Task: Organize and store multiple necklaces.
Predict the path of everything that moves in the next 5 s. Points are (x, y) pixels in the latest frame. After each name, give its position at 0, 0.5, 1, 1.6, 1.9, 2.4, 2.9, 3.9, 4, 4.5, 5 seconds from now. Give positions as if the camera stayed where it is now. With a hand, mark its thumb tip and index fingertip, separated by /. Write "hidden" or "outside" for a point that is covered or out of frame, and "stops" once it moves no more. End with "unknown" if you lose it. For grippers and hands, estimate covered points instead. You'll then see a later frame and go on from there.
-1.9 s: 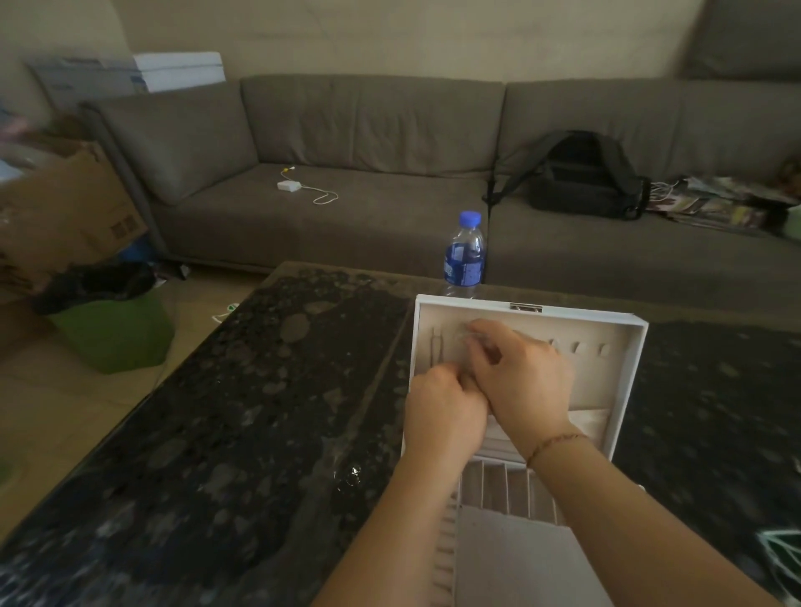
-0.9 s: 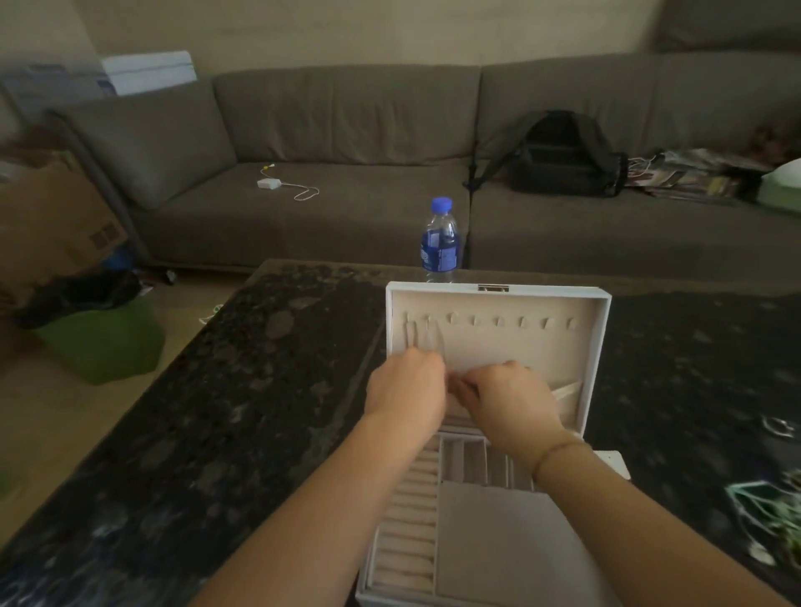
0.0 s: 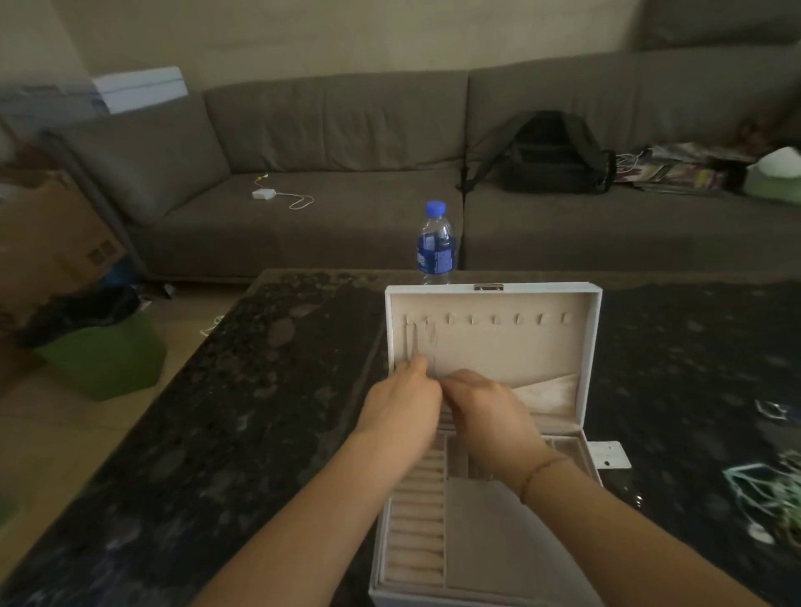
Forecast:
left hand: (419, 392)/(429, 369) (427, 384)/(432, 374) (428, 415)/(429, 370) outside outside outside outside (724, 424)/(713, 456) (722, 434)/(727, 478) (749, 578)/(761, 571) outside
right hand: (452, 412)/(434, 400) (461, 381)/(463, 386) outside/(737, 600) outside outside outside outside outside outside outside outside

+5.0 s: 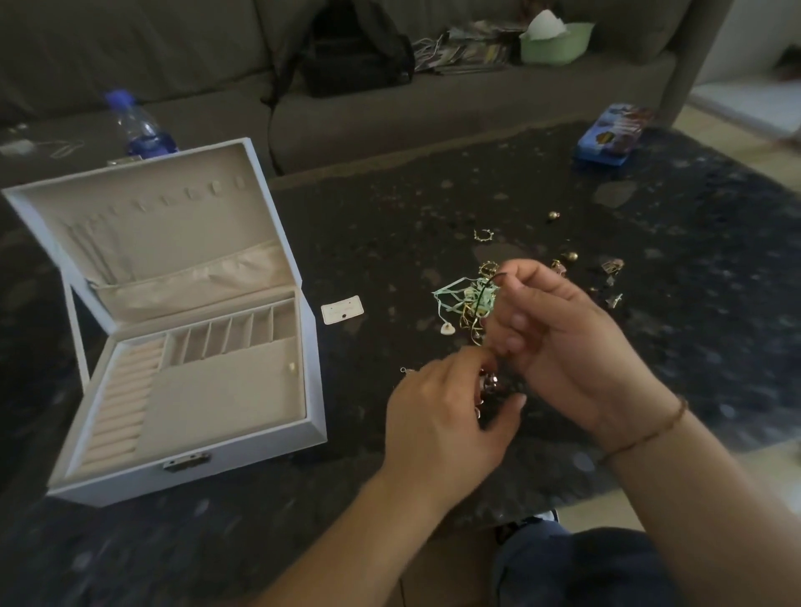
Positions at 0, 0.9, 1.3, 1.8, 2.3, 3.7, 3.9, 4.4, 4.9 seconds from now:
black cord necklace with flower pendant: (481, 403) (466, 400) (450, 400) (412, 402) (415, 394) (355, 359) (346, 341) (307, 347) (323, 374)
silver chain necklace with cross pendant: (409, 372) (417, 378) (419, 381) (440, 393) (436, 393) (421, 384) (463, 409) stops
dark cord necklace with rectangular pendant: (489, 380) (452, 367) (480, 404) (505, 375) (528, 371) (534, 411) (531, 410) (540, 415) (540, 415)
left hand: (518, 393)/(492, 371) (432, 351)/(450, 340) (401, 331)/(429, 336) (372, 314)/(404, 317) (420, 375)/(413, 357) (384, 349)/(382, 358) (362, 328)/(364, 346) (300, 293)/(323, 322) (348, 257)/(375, 303)
right hand: (503, 282)/(500, 284) (443, 380)/(443, 360) (460, 343)/(462, 363) (473, 338)/(475, 358) (655, 209)/(619, 256) (482, 323)/(479, 339) (574, 293)/(561, 305) (529, 367)/(537, 371) (356, 402)/(362, 288)

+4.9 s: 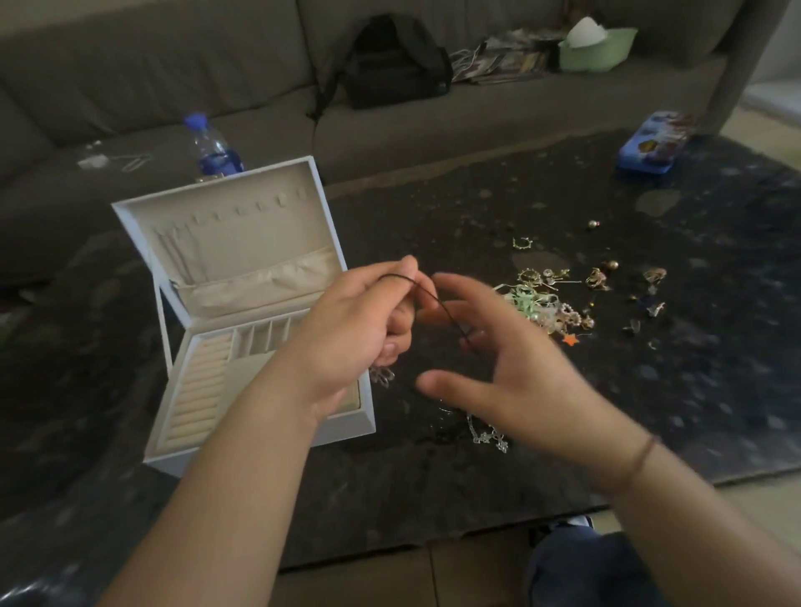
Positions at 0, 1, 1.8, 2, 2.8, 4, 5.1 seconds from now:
black cord necklace with flower pendant: (386, 365) (360, 406) (470, 376) (461, 389) (466, 383) (468, 389) (419, 367)
left hand: (408, 264)/(432, 304) (379, 432)/(389, 397) (475, 374)/(478, 377) (461, 364)/(467, 375) (464, 359)/(483, 377) (470, 370)/(482, 378) (408, 311)/(419, 324)
right hand: (414, 391)/(419, 291) (513, 348)/(505, 368) (496, 366)/(481, 399) (489, 363)/(466, 371) (480, 369)/(478, 358) (483, 366)/(477, 359) (514, 321)/(516, 301)

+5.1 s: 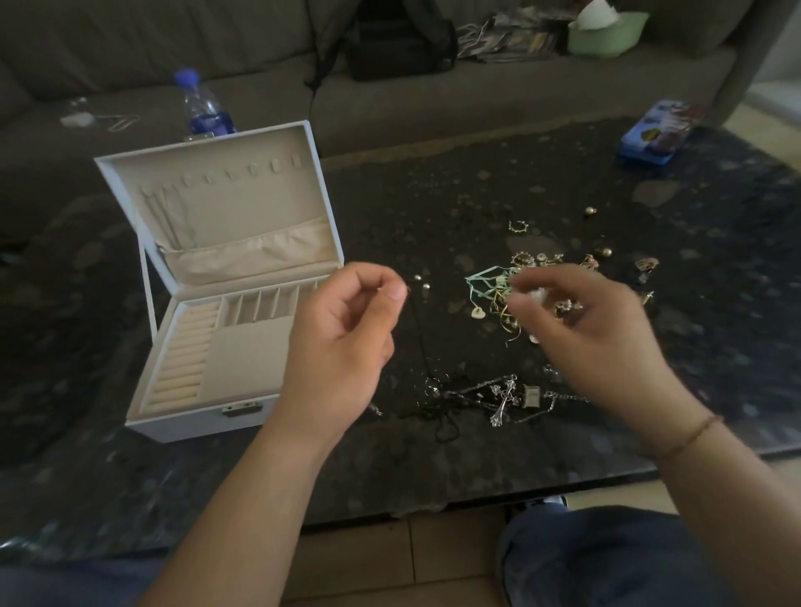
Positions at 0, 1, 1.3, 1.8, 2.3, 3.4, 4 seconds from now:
black cord necklace with flower pendant: (408, 338) (402, 345) (412, 360) (393, 380) (362, 310) (369, 290) (293, 311)
silver chain necklace with cross pendant: (503, 400) (503, 400) (503, 400) (503, 400) (503, 400) (441, 398) (431, 400)
left hand: (400, 280)/(410, 294) (454, 373)/(455, 362) (451, 411)/(455, 380) (384, 377)/(412, 331) (376, 263)/(380, 306) (377, 290)/(384, 318) (303, 301)/(312, 323)
right hand: (506, 298)/(509, 279) (476, 127)/(487, 141) (527, 164)/(544, 172) (610, 200)/(625, 208) (535, 265)/(533, 267) (438, 377)/(439, 368) (426, 370)/(423, 371)

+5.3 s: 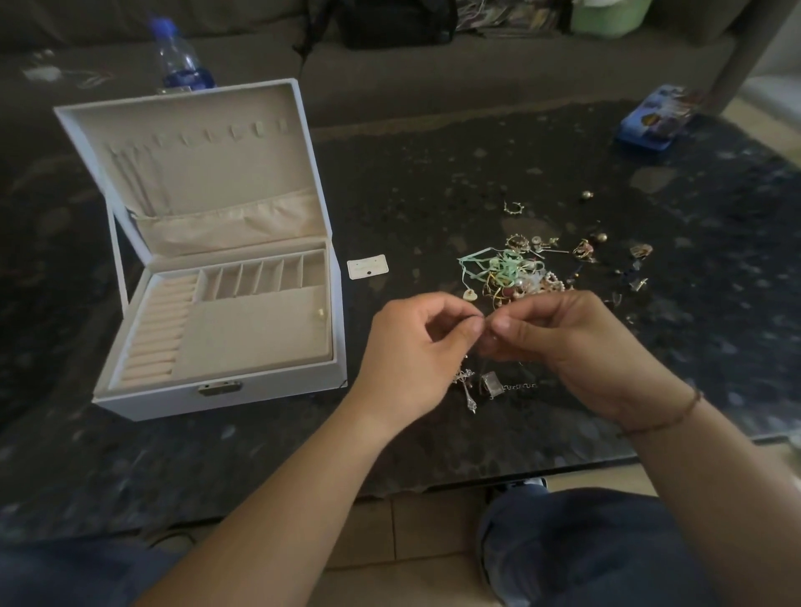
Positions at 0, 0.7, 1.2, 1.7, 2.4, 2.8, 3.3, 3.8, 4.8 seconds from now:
silver chain necklace with cross pendant: (468, 375) (475, 349) (505, 325) (452, 356) (456, 361) (454, 361) (494, 342) (460, 372) (525, 380)
dark cord necklace with rectangular pendant: (492, 384) (504, 384) (538, 351) (528, 384) (521, 395) (512, 386) (537, 380) (579, 351) (559, 329)
left hand: (478, 318)/(488, 318) (440, 308)/(453, 321) (442, 305)/(448, 317) (423, 304)/(431, 314) (431, 325)/(436, 334) (439, 348)/(435, 341) (485, 368)/(479, 360) (412, 303)/(427, 313) (546, 341)/(559, 313)
right hand: (494, 327)/(481, 329) (542, 314)/(538, 331) (593, 274)/(574, 277) (556, 324)/(541, 343) (548, 294)/(542, 311) (546, 323)/(541, 310) (518, 387)/(521, 381) (590, 334)/(605, 368) (572, 319)/(576, 355)

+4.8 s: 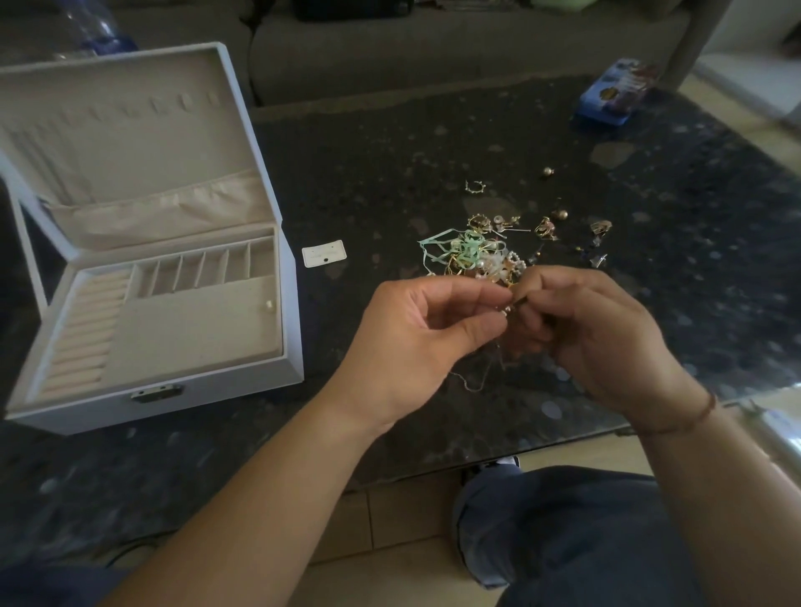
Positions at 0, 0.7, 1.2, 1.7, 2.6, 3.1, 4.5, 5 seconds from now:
silver chain necklace with cross pendant: (482, 365) (462, 366) (425, 349) (389, 333) (346, 341) stops
dark cord necklace with rectangular pendant: (513, 310) (490, 327) (537, 300) (570, 300) (606, 301) (638, 338) (638, 338) hidden
black cord necklace with small beads: (392, 392) (392, 392) (392, 392) (392, 392) (483, 380) (477, 383) (472, 339) (476, 335)
left hand: (502, 323)/(514, 294) (479, 329)/(487, 332) (385, 293)/(403, 301) (275, 261)/(280, 258) (470, 376)/(473, 363) (461, 380)/(461, 381) (450, 330)/(467, 353) (461, 339)/(470, 327)
right hand: (527, 299)/(532, 336) (494, 317)/(487, 331) (532, 271)/(528, 284) unknown

